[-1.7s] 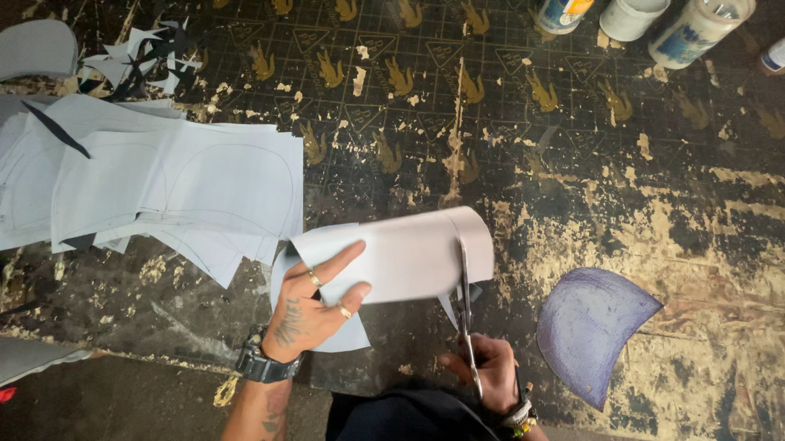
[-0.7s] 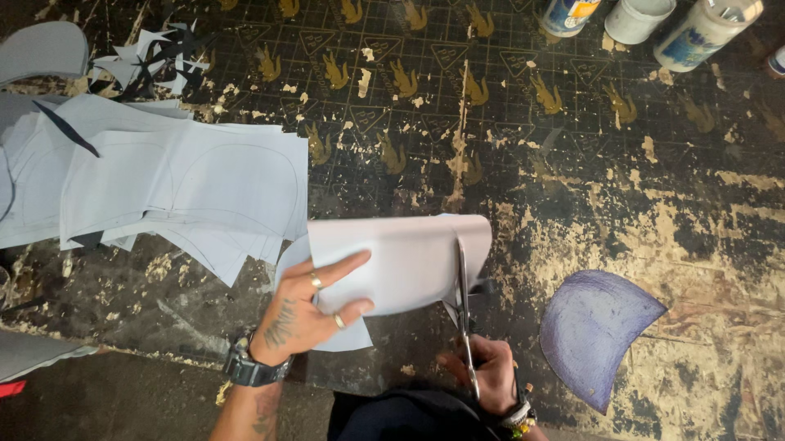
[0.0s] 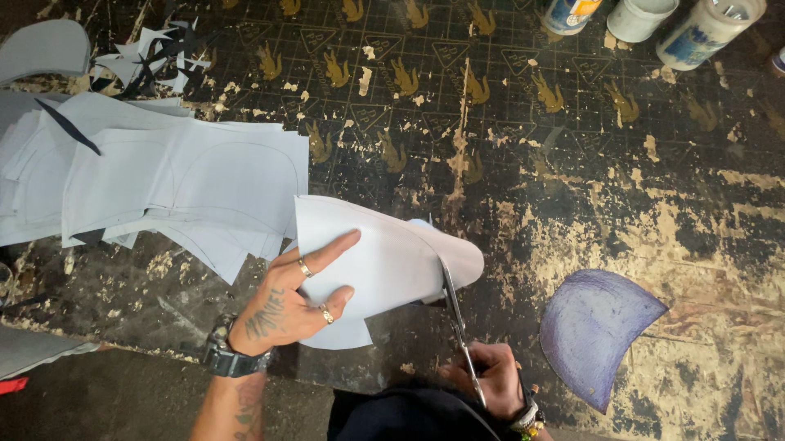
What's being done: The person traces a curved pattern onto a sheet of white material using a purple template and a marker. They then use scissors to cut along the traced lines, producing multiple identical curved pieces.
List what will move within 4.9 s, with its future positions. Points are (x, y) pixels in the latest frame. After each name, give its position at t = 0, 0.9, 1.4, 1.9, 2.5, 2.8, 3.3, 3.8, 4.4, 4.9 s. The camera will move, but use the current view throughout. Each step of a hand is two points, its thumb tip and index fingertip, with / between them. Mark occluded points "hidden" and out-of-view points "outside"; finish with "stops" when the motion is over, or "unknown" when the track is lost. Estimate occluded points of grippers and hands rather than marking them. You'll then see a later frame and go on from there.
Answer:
metal scissors: (457, 326) (448, 343) (443, 346) (442, 350) (439, 340) (442, 337) (474, 316) (486, 296) (483, 308) (523, 312)
white curved fabric piece: (374, 260) (376, 294) (374, 298) (386, 302) (391, 313) (402, 327) (376, 273) (297, 294) (317, 289) (317, 289)
left hand: (345, 293)/(354, 234) (356, 302)/(370, 258) (359, 311)/(388, 268) (359, 313)/(385, 272) (371, 320)/(403, 282) (379, 335)/(419, 300) (350, 266)/(352, 229) (307, 330)/(284, 326) (358, 354)/(355, 366) (398, 335)/(394, 326)
right hand: (444, 371)/(459, 372) (441, 386)/(467, 382) (437, 389)/(454, 384) (433, 385)/(453, 387) (426, 378)/(440, 373) (429, 375)/(439, 365) (453, 353)/(455, 349) (465, 331)/(471, 339) (463, 343)/(469, 349) (500, 335)/(505, 345)

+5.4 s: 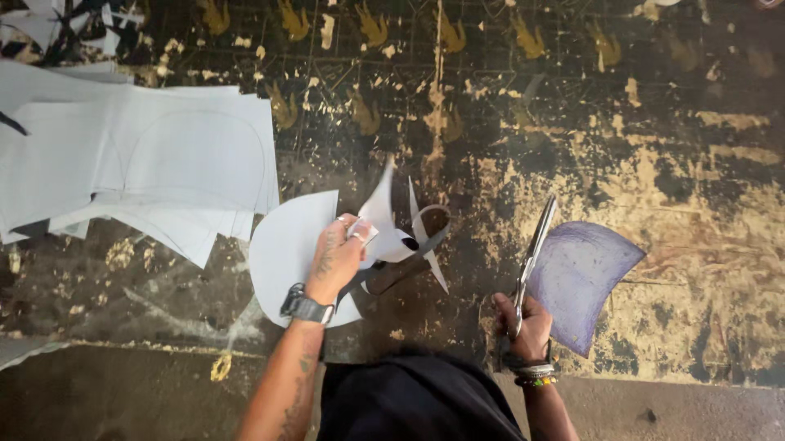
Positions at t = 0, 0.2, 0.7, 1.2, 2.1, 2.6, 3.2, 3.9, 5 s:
metal scissors: (525, 272) (521, 271) (485, 265) (391, 283) (411, 309) (398, 309) (310, 326) (298, 299) (305, 279)
black and white fabric offcut: (386, 233) (405, 232) (441, 248) stops
white fabric sheet with traced curves: (190, 157) (190, 157) (190, 157) (190, 157) hidden hidden (309, 171) (275, 200) (280, 205)
left hand: (366, 223)/(366, 235) (419, 248)/(427, 244) (257, 256)/(254, 248) (168, 247)/(169, 246) unknown
right hand: (498, 295)/(502, 311) (494, 298)/(499, 312) (457, 293)/(461, 296) (381, 303)/(389, 316) (387, 336)/(406, 347) (374, 344)/(388, 352) (307, 377)/(309, 366) (282, 337)/(296, 344) (283, 324)/(304, 337)

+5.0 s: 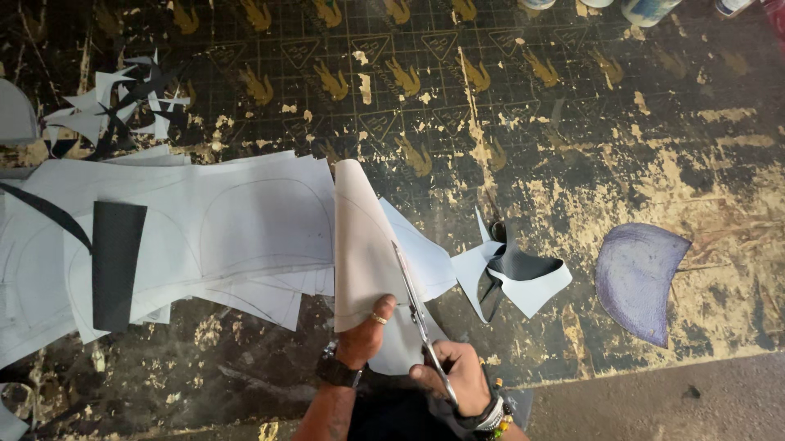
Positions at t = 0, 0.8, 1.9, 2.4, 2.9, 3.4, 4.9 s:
metal scissors: (418, 321) (437, 322) (449, 325) (452, 329) (452, 331) (450, 328) (455, 324)
white fabric sheet with traced curves: (370, 255) (380, 265) (386, 258) (354, 238) (358, 249) (357, 247) (359, 260)
left hand: (389, 301)/(388, 295) (401, 319)/(412, 301) (360, 283)/(362, 273) (331, 268)/(351, 240) (324, 269)/(343, 238) (325, 274)/(339, 241) (338, 283)/(339, 255)
right hand: (412, 371)/(434, 379) (426, 363)/(447, 368) (442, 359)/(464, 363) (438, 372)/(458, 373) (439, 376)/(453, 364) (442, 378)/(449, 367) (439, 370)/(459, 368)

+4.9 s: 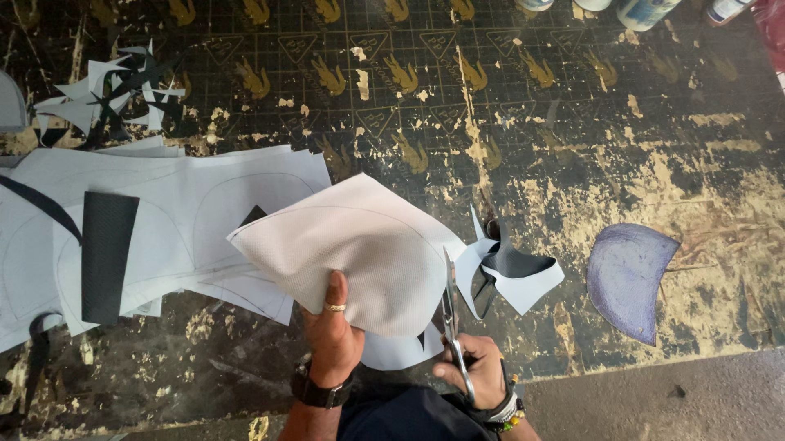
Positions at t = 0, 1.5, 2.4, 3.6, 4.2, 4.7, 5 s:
white fabric sheet with traced curves: (356, 257) (371, 263) (391, 293) (375, 284) (365, 282) stops
left hand: (335, 281)/(336, 253) (359, 298)/(363, 300) (375, 321)/(377, 327) (371, 288)/(337, 243) (368, 286)/(333, 250) (368, 290)/(336, 253) (369, 295)/(345, 255)
right hand: (434, 369)/(454, 366) (435, 375)/(455, 373) (438, 371)/(458, 367) (432, 372)/(430, 350) (437, 371)/(440, 358) (436, 366)/(453, 365) (442, 371)/(463, 375)

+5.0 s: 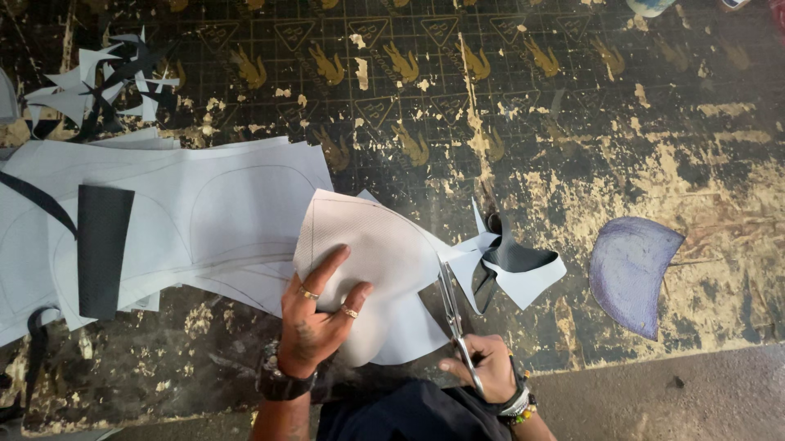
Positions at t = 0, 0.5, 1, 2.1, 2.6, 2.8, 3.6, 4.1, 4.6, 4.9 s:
metal scissors: (453, 321) (452, 321) (452, 323) (449, 322) (448, 323) (448, 324) (486, 308) (484, 308) (487, 310) (476, 314)
white fabric sheet with traced curves: (365, 269) (372, 276) (376, 292) (381, 313) (383, 328) (382, 333) (351, 286) (350, 286) (307, 205) (308, 234)
left hand: (369, 289)/(345, 248) (371, 305)/(357, 260) (372, 318)/(367, 270) (375, 344)/(390, 295) (375, 351)/(398, 303) (373, 355)/(398, 310) (311, 288)/(291, 281) (306, 272)/(285, 246) (262, 246)/(265, 234) (331, 279)/(331, 265)
right hand: (442, 363)/(462, 367) (442, 363)/(462, 359) (443, 367)/(466, 362) (440, 364)/(461, 363) (437, 363)/(454, 360) (437, 359)/(454, 357) (466, 344)/(472, 347) (464, 344)/(471, 345) (466, 344)/(472, 348) (457, 346)/(466, 354)

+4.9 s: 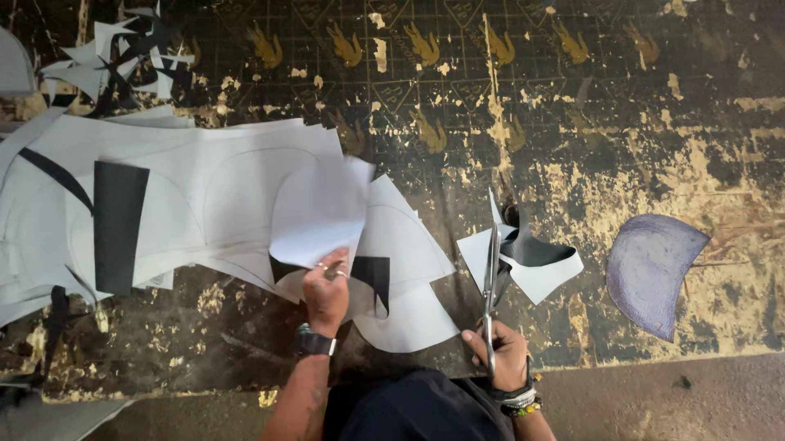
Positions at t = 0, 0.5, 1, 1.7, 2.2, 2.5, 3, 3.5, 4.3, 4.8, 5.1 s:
metal scissors: (488, 304) (506, 302) (550, 307) (485, 322) (478, 298) (477, 298) (475, 300) (475, 308) (461, 319) (470, 322) (467, 323)
white fabric sheet with traced curves: (321, 214) (325, 222) (403, 201) (462, 200) (452, 221) (446, 225) (439, 227) (439, 239) (430, 233) (421, 229) (420, 234)
left hand: (343, 261)/(343, 247) (381, 281)/(368, 263) (466, 242)/(457, 228) (474, 230)/(471, 208) (476, 242)/(464, 206) (473, 244)/(461, 209) (470, 256)/(450, 216) (467, 269)/(434, 225) (408, 232)/(398, 205) (431, 253)/(415, 215) (433, 262)/(417, 222)
right hand: (467, 335)/(475, 343) (482, 330)/(488, 337) (519, 335)/(522, 341) (478, 363)/(474, 358) (468, 336)/(470, 339) (463, 336)/(470, 344) (456, 335)/(463, 343) (454, 333)/(461, 342) (457, 365)/(472, 366) (456, 358)/(462, 351) (454, 353)/(462, 352)

